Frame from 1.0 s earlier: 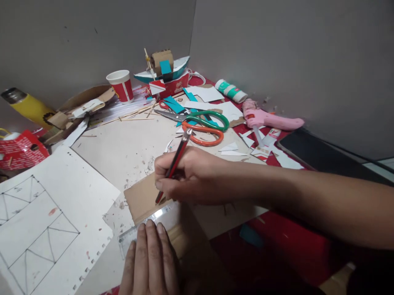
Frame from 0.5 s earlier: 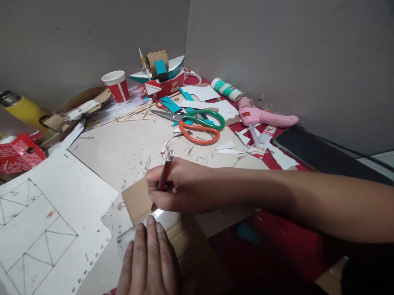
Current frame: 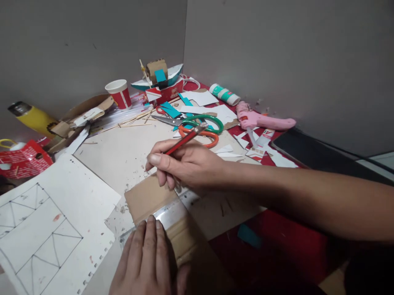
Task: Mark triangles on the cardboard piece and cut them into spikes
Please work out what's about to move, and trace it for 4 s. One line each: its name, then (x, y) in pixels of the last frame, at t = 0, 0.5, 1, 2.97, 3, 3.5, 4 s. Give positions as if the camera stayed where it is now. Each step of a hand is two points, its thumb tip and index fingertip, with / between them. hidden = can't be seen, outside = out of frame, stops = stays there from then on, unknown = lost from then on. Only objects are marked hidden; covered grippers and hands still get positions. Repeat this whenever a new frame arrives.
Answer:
red and black pencil: (176, 147) (171, 141) (168, 137) (182, 127) (182, 126) (178, 129) (181, 128)
clear plastic ruler: (164, 216) (173, 212) (162, 190) (110, 167) (110, 165) (109, 170) (121, 164)
left hand: (170, 248)/(159, 222) (151, 235)/(145, 225) (146, 227)/(144, 241) unknown
right hand: (148, 160)/(153, 174) (152, 145)/(156, 156) (152, 141)/(154, 153) (153, 131)/(164, 138) stops

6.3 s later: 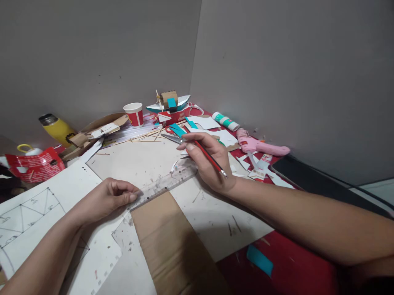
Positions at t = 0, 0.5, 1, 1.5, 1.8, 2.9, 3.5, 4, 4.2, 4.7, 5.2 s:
red and black pencil: (206, 155) (206, 158) (205, 157) (189, 194) (186, 195) (185, 201) (185, 199) (185, 199) (184, 196) (214, 185) (207, 180)
clear plastic ruler: (164, 183) (164, 183) (162, 184) (162, 185) (159, 186) (159, 187) (158, 187) (159, 188) (159, 188) (167, 213) (168, 206)
left hand: (140, 196)/(142, 200) (140, 195)/(143, 200) (141, 196)/(143, 202) (142, 196)/(144, 203) (141, 197)/(144, 203) (141, 197)/(142, 204) (140, 197)/(141, 204) (140, 197)/(142, 204) (141, 197)/(142, 203) (149, 216)/(146, 225) (149, 220)/(140, 224)
right hand: (188, 145)/(183, 138) (186, 148)/(180, 142) (186, 148)/(177, 143) (164, 198)/(156, 202) (161, 201)/(163, 202) (163, 202)/(163, 208) (162, 202)/(162, 206) (162, 202)/(163, 207) (161, 201)/(164, 204) (177, 180)/(177, 181) (174, 178)/(173, 180)

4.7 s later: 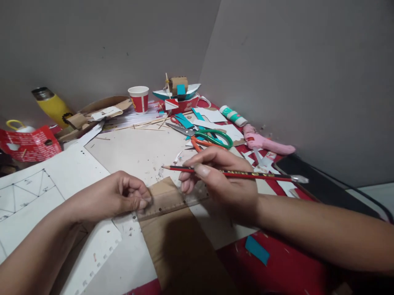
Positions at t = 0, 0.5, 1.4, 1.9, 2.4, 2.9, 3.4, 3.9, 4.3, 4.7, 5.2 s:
red and black pencil: (233, 174) (220, 169) (219, 170) (219, 171) (215, 187) (211, 209) (210, 208) (208, 204) (207, 203) (206, 199) (203, 197)
clear plastic ruler: (175, 201) (174, 193) (177, 197) (177, 198) (174, 200) (178, 195) (174, 188) (173, 188) (173, 188) (173, 187) (146, 139)
left hand: (153, 202)/(149, 212) (153, 207)/(142, 210) (154, 209)/(146, 216) (155, 208)/(144, 215) (151, 211)/(144, 216) (149, 211)/(144, 216) (149, 205)/(139, 210) (150, 203)/(138, 208) (151, 202)/(138, 208) (151, 203)/(139, 208) (136, 165)/(130, 167)
right hand: (189, 166)/(189, 167) (184, 165)/(182, 167) (184, 168)/(181, 169) (184, 170)/(180, 170) (182, 195)/(173, 201) (186, 214)/(184, 226) (183, 214)/(182, 227) (182, 210)/(179, 222) (182, 211)/(177, 221) (182, 209)/(178, 219) (184, 206)/(180, 218)

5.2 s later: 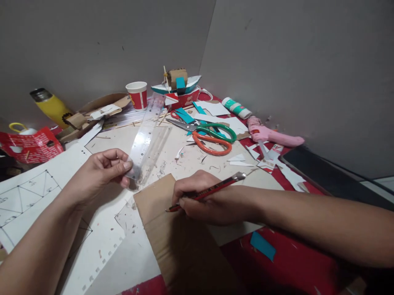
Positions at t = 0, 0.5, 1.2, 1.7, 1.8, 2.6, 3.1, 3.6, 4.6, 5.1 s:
red and black pencil: (205, 193) (233, 165) (234, 140) (230, 138) (230, 138) (225, 138) (224, 140) (208, 160) (199, 180) (198, 180)
clear plastic ruler: (145, 137) (172, 156) (182, 162) (183, 160) (183, 161) (181, 161) stops
left hand: (135, 164)/(130, 165) (153, 177)/(149, 180) (163, 170)/(157, 172) (166, 170)/(162, 171) (167, 170)/(163, 172) (164, 168)/(165, 169) (164, 168)/(166, 168) (165, 169)/(166, 169) (161, 170)/(169, 170) (160, 170)/(166, 170)
right hand: (185, 203)/(181, 215) (192, 163)/(179, 163) (193, 141)/(193, 153) (190, 140)/(191, 151) (189, 140)/(191, 150) (186, 141)/(185, 151) (184, 144)/(183, 151) (176, 172)/(175, 173) (169, 182)/(169, 187) (170, 182)/(172, 189)

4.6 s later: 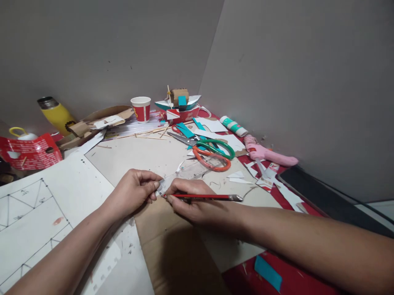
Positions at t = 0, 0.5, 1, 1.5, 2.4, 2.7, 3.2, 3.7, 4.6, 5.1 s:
red and black pencil: (201, 197) (201, 197) (201, 197) (200, 193) (201, 190) (206, 184) (200, 191) (202, 195) (204, 196) (203, 202)
clear plastic ruler: (181, 175) (180, 176) (181, 175) (180, 174) (180, 174) (175, 175) (165, 178) (171, 183) stops
left hand: (162, 184)/(170, 184) (161, 184)/(167, 184) (160, 181)/(164, 181) (161, 181)/(164, 182) (161, 181)/(164, 183) (157, 177)/(155, 177) (128, 198)/(126, 196) (137, 198)/(138, 197) (133, 198)/(135, 196) (133, 199)/(135, 197)
right hand: (171, 197)/(170, 203) (172, 198)/(173, 205) (173, 198)/(174, 206) (170, 197)/(171, 202) (171, 197)/(172, 202) (172, 197)/(172, 198) (171, 210)/(171, 210) (173, 210)/(168, 215) (172, 208)/(164, 212) (170, 208)/(159, 209)

